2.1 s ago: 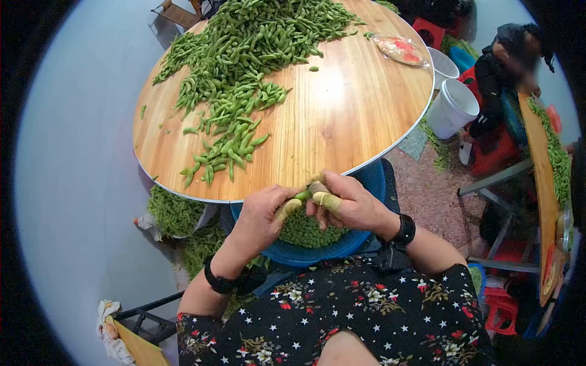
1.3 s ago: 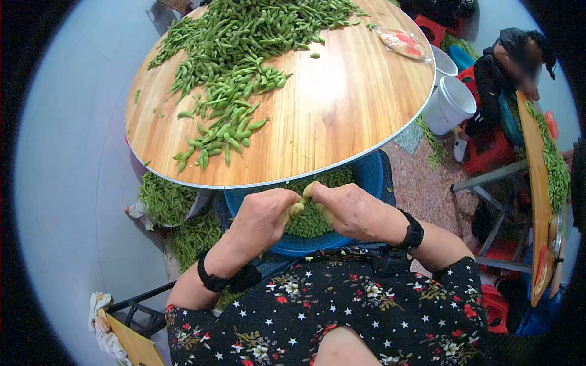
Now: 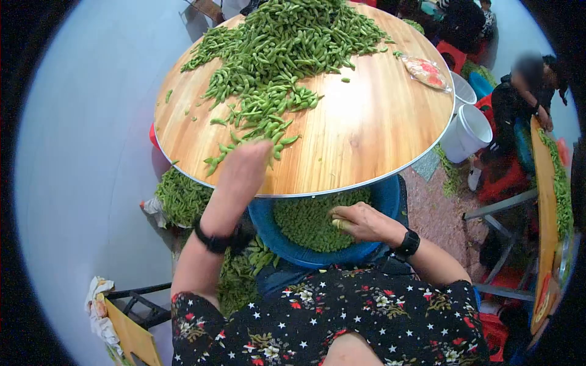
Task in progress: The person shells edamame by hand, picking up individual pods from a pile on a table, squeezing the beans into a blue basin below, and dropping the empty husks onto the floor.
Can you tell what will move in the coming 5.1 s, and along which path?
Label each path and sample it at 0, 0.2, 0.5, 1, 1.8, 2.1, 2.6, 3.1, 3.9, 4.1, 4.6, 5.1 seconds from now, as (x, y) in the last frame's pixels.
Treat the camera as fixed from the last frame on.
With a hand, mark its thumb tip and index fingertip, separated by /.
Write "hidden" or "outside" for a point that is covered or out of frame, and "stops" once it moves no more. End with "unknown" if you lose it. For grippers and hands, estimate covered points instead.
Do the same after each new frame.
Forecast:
small paring knife: hidden hidden (342, 186) (340, 192) (348, 227) (347, 210) (345, 213) (343, 215) (346, 200) (345, 200) (347, 203) (328, 225)
green edamame pod: (288, 140) (292, 131) (324, 158) (325, 183) (327, 206) (326, 206) (335, 214) (316, 200) (327, 221) (319, 222) (333, 226) (312, 250)
left hand: (268, 155)/(267, 149) (277, 132)/(280, 128) (313, 152)/(316, 144) (319, 198)/(324, 172) (323, 219)/(324, 208) (318, 215)/(319, 205) (334, 221)/(332, 209) (314, 211)/(316, 204) (327, 225)/(326, 220) (317, 223)/(317, 214) (323, 229)/(323, 221) (311, 253)/(313, 245)
right hand: (336, 223)/(334, 216) (345, 223)/(337, 216) (341, 190)/(329, 184) (337, 193)/(330, 194) (334, 209)/(328, 211) (334, 218)/(339, 211) (331, 220)/(336, 211) (334, 222)/(333, 212) (334, 208)/(328, 210) (332, 206)/(326, 210) (331, 212)/(329, 212) (321, 246)/(323, 241)

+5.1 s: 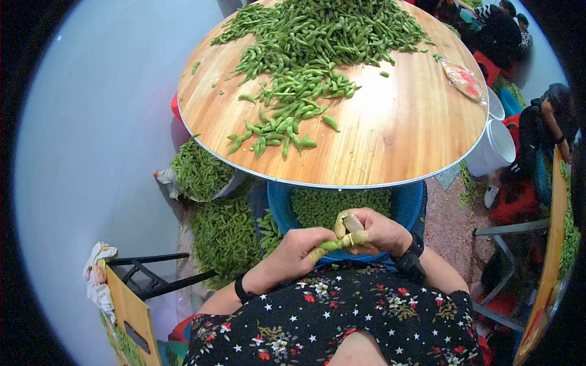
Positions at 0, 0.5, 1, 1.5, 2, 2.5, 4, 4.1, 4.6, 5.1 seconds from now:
small paring knife: (353, 223) (361, 213) (361, 214) (357, 203) (351, 186) (361, 194) (369, 226) (373, 227) (361, 214) (369, 206)
green edamame pod: (331, 245) (338, 229) hidden hidden hidden hidden hidden hidden hidden hidden
green edamame pod: hidden hidden hidden (237, 143) (344, 173) (352, 186) (354, 199) (354, 199) (349, 203) (352, 223)
left hand: (329, 249)/(333, 241) (338, 237)/(337, 224) (251, 221)/(245, 213) (237, 150)/(232, 146) (333, 185)/(342, 165) (335, 198)/(348, 175) (343, 202)/(348, 195) (340, 197)/(349, 196) (339, 215)/(342, 210) (351, 225)/(349, 219)
right hand: (343, 243)/(344, 239) (346, 228)/(347, 222) (351, 220)/(352, 222) (344, 245)/(331, 245) (350, 187)/(348, 190) (357, 195)/(349, 189) (362, 201)/(350, 202) (361, 201)/(350, 203) (356, 217)/(353, 212) (355, 210)/(359, 214)

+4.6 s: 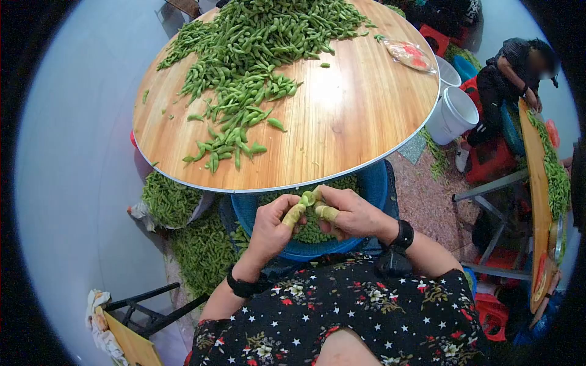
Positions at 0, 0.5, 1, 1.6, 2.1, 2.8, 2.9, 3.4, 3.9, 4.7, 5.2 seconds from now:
small paring knife: (321, 207) (328, 197) (325, 214) (328, 189) (324, 199) (349, 220) (343, 220) (334, 212) (326, 205) (319, 184) (329, 209)
green edamame pod: (308, 199) (314, 218) (275, 241) hidden hidden hidden hidden hidden hidden hidden hidden
green edamame pod: (258, 148) (258, 148) (258, 148) (288, 168) (307, 194) (316, 216) (313, 214) (307, 221) hidden hidden hidden
green edamame pod: hidden hidden hidden hidden hidden hidden hidden hidden hidden (304, 174) (307, 189)
left hand: (301, 213)/(304, 207) (315, 220)/(312, 214) (275, 250)/(268, 241) (282, 175)/(286, 163) (297, 202)/(303, 190) (302, 220)/(310, 213) (299, 219)/(307, 212) (298, 231)/(297, 227) (238, 151)/(241, 145) (294, 187)/(299, 165) (295, 191)/(309, 181)
right hand: (317, 211)/(313, 207) (314, 205)/(319, 208) (319, 222)/(321, 221) (324, 193)/(311, 183) (321, 204)/(316, 192) (323, 213)/(320, 218) (320, 210)/(317, 215) (321, 220)/(321, 217) (324, 209)/(319, 209) (315, 187)/(309, 189) (318, 193)/(308, 193)

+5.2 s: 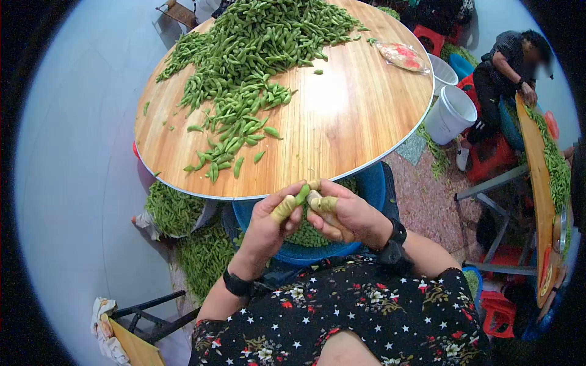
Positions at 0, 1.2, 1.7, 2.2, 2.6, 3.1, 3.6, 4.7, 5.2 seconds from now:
small paring knife: (324, 212) hidden (328, 210) (328, 209) (325, 201) (321, 189) (311, 161) (319, 212) (337, 228)
green edamame pod: (302, 194) (299, 227) hidden hidden hidden hidden hidden hidden hidden
small bunch of edamame pods: hidden (253, 100) (254, 93) (253, 118) (268, 139) stops
green edamame pod: hidden hidden hidden hidden hidden (305, 180) (292, 160) (301, 215) (308, 227)
left hand: (290, 197)/(304, 186) (293, 234)/(295, 222) (250, 98)/(249, 94) (254, 113)/(255, 100) (274, 125)/(274, 119) (297, 191)/(297, 175) (287, 165)/(290, 159) (297, 221)/(292, 215) (301, 235)/(301, 230)
right hand: (313, 197)/(303, 198) (324, 216)/(320, 208) (327, 217)/(326, 211) (324, 215)/(316, 207) (321, 209)/(315, 202) (319, 194)/(313, 184) (307, 162)/(305, 155) (320, 221)/(314, 210) (313, 219)/(310, 229)

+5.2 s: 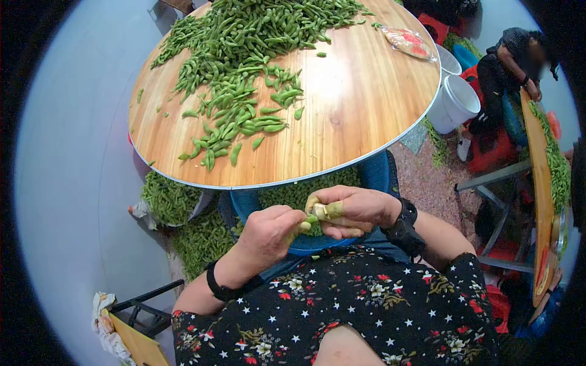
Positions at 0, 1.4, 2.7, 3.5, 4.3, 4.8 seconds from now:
small paring knife: (342, 221) (331, 188) (329, 191) (345, 122) (342, 118) (338, 115)
handful of edamame pods: hidden hidden (173, 66) (205, 36) (231, 60) (235, 72)
left hand: (303, 228)/(303, 222) (307, 214)/(302, 212) (218, 201)/(215, 183) (201, 40)/(188, 30) (221, 71)/(223, 64) (215, 64)/(213, 62)
right hand: (317, 211)/(313, 222) (316, 202)/(310, 199) (323, 204)/(314, 197) (329, 134)/(324, 132) (327, 128)/(321, 124) (333, 114)/(317, 114)

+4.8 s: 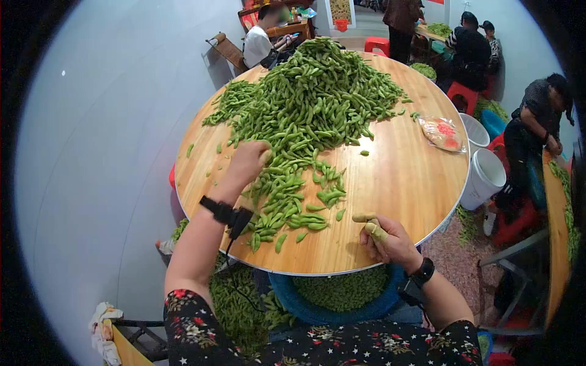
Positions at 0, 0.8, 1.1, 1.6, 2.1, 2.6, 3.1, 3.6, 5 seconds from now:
small paring knife: (374, 225) (352, 267) (354, 284) (350, 291) (364, 308) (360, 290) hidden hidden hidden
green edamame pod: hidden (340, 273) (331, 271) (343, 286) (347, 288) (343, 291) (343, 299) hidden hidden
left hand: (269, 153)/(267, 149) (332, 274)/(341, 258) (326, 279)/(329, 267) (334, 292)/(340, 279) (339, 301)/(344, 288) (334, 294)/(337, 289) (337, 309)/(345, 296) (265, 284)/(251, 256) (297, 181)/(292, 175)
right hand: (370, 225)/(356, 221) (347, 266)/(341, 272) (353, 284)/(342, 288) (347, 291)/(340, 292) (352, 289)/(345, 294) (348, 296)/(356, 288) (351, 296)/(348, 288) (357, 290)/(354, 285) (345, 273)/(338, 264)

